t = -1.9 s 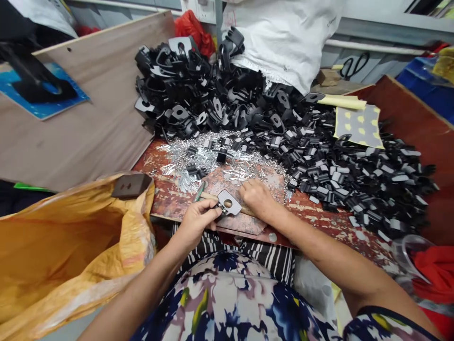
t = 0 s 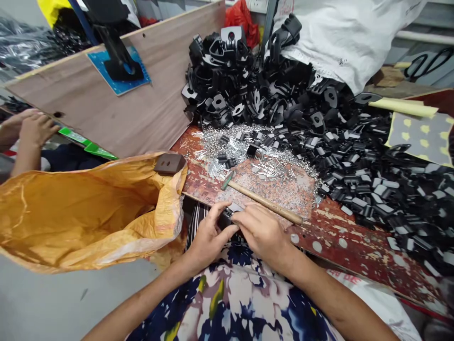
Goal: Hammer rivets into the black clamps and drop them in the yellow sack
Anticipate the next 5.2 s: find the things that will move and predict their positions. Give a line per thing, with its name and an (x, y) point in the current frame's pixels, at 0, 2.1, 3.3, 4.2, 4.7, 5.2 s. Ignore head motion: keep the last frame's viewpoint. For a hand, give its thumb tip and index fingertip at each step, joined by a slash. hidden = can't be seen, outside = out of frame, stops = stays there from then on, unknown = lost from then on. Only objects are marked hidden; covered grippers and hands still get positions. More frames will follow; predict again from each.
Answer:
black plastic clamp with round hole: hidden (259, 171) (284, 210) (278, 201) (284, 205) (299, 219)
small black plastic clip: hidden hidden (307, 201) (274, 208) (284, 214) hidden
left hand: (236, 226)/(230, 202) (240, 205)/(237, 181) (282, 215)/(275, 217) (277, 212)/(273, 213) (288, 222)/(283, 223) (304, 235)/(289, 240)
right hand: (243, 219)/(234, 219) (264, 167)/(256, 162) (310, 204)/(300, 197) (317, 214)/(309, 207) (333, 217)/(331, 221) (319, 216)/(313, 215)

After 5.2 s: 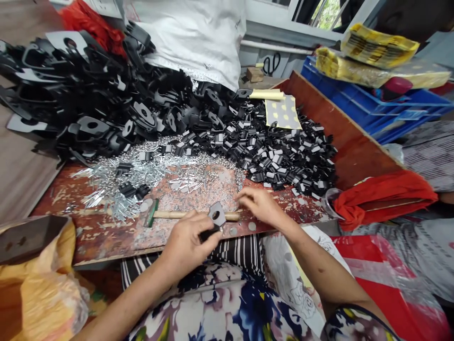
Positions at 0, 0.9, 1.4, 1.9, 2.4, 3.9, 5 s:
green-headed hammer with wooden handle: (188, 216) (188, 216) (188, 216) (188, 216) (193, 220) (151, 220) (151, 220)
black plastic clamp with round hole: (214, 219) (179, 210) (177, 206) (160, 228) (121, 253) hidden hidden
left hand: (221, 232)/(210, 245) (174, 209)/(178, 217) (170, 210)/(174, 218) (156, 242)/(155, 230) (115, 247)/(127, 247) (50, 287)/(65, 284) (155, 220)/(157, 228)
right hand: (240, 201)/(236, 203) (182, 217)/(178, 223) (169, 225)/(168, 229) (171, 229)/(163, 236) (192, 219)/(196, 217) (220, 129)/(218, 128) (217, 147)/(212, 148)

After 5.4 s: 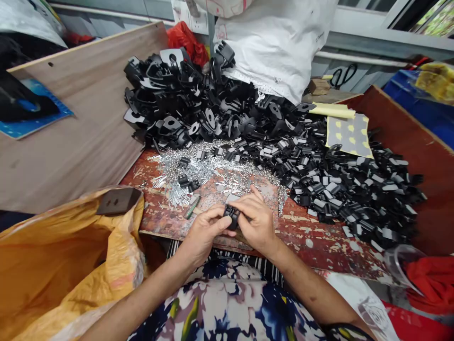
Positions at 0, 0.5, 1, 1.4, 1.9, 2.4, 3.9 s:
black plastic clamp with round hole: (231, 212) (225, 218) (204, 204) (197, 200) (204, 208) (196, 211) (191, 217)
small black plastic clip: (232, 214) (225, 222) (202, 211) hidden hidden hidden hidden
left hand: (235, 219)/(236, 222) (226, 226)/(228, 230) (203, 215)/(204, 216) (208, 217)/(206, 218) (211, 227)/(210, 235) (198, 219)/(184, 231) (186, 209)/(193, 209)
right hand: (239, 211)/(224, 207) (234, 218)/(220, 213) (230, 181)/(215, 179) (218, 199)/(212, 188) (217, 230)/(208, 213) (219, 182)/(216, 188) (191, 217)/(188, 220)

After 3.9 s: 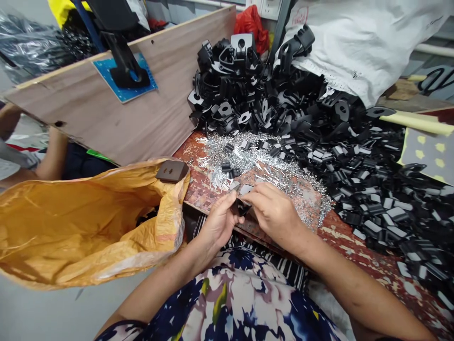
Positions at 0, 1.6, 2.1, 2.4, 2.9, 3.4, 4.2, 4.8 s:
green-headed hammer with wooden handle: hidden (256, 216) (257, 216) (275, 216) stops
black plastic clamp with round hole: (242, 201) (215, 213) (211, 220) hidden hidden hidden hidden hidden
black plastic clamp with round hole: hidden hidden hidden hidden (309, 144) (246, 204) (257, 214) (266, 222)
left hand: (238, 192)/(241, 194) (213, 207)/(214, 220) (205, 208)/(207, 211) unknown
right hand: (247, 201)/(240, 203) (274, 228)/(259, 211) (262, 223)/(253, 210) (278, 192)/(272, 189) (310, 141)/(305, 140) (273, 173)/(265, 169) (284, 210)/(273, 205) (291, 208)/(282, 205)

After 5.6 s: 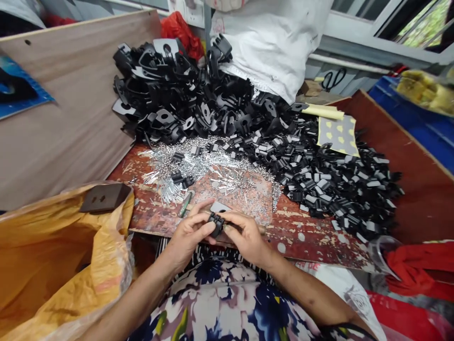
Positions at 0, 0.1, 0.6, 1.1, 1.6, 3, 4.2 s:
black plastic clamp with round hole: (217, 219) (217, 219) (208, 211) (204, 209) (210, 214) (208, 207) (202, 210)
small black plastic clip: (216, 224) (215, 222) (205, 218) (201, 215) (209, 221) (200, 215) hidden
left hand: (219, 224)/(220, 228) (216, 223)/(216, 227) (206, 218)/(205, 221) (204, 219)/(202, 217) (212, 225)/(210, 227) (197, 203)/(202, 209) (196, 205)/(199, 210)
right hand: (226, 224)/(213, 218) (233, 212)/(219, 209) (248, 169)/(245, 168) (271, 180)/(266, 179) (257, 190)/(255, 193) (243, 195)/(242, 196) (208, 213)/(199, 220)

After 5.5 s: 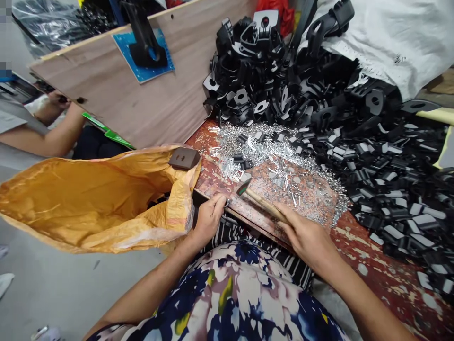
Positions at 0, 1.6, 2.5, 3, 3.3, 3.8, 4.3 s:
green-headed hammer with wooden handle: (271, 209) (328, 214) stops
black plastic clamp with round hole: hidden (381, 114) (277, 208) (272, 211) (290, 222) (293, 217) (274, 201)
small black plastic clip: hidden hidden (374, 160) (367, 170) (291, 224) (293, 221) (271, 208)
left hand: (225, 198)/(226, 210) (226, 217)/(222, 212) (268, 200)/(266, 204) (266, 214)/(261, 216) (292, 226)/(288, 229) (296, 221)/(293, 227) (275, 213)/(272, 214)
right hand: (284, 224)/(276, 208) (372, 132)/(381, 111) (371, 165)/(363, 155) (390, 170)/(375, 156) (298, 217)/(287, 208) (299, 216)/(289, 206) (309, 208)/(297, 199)

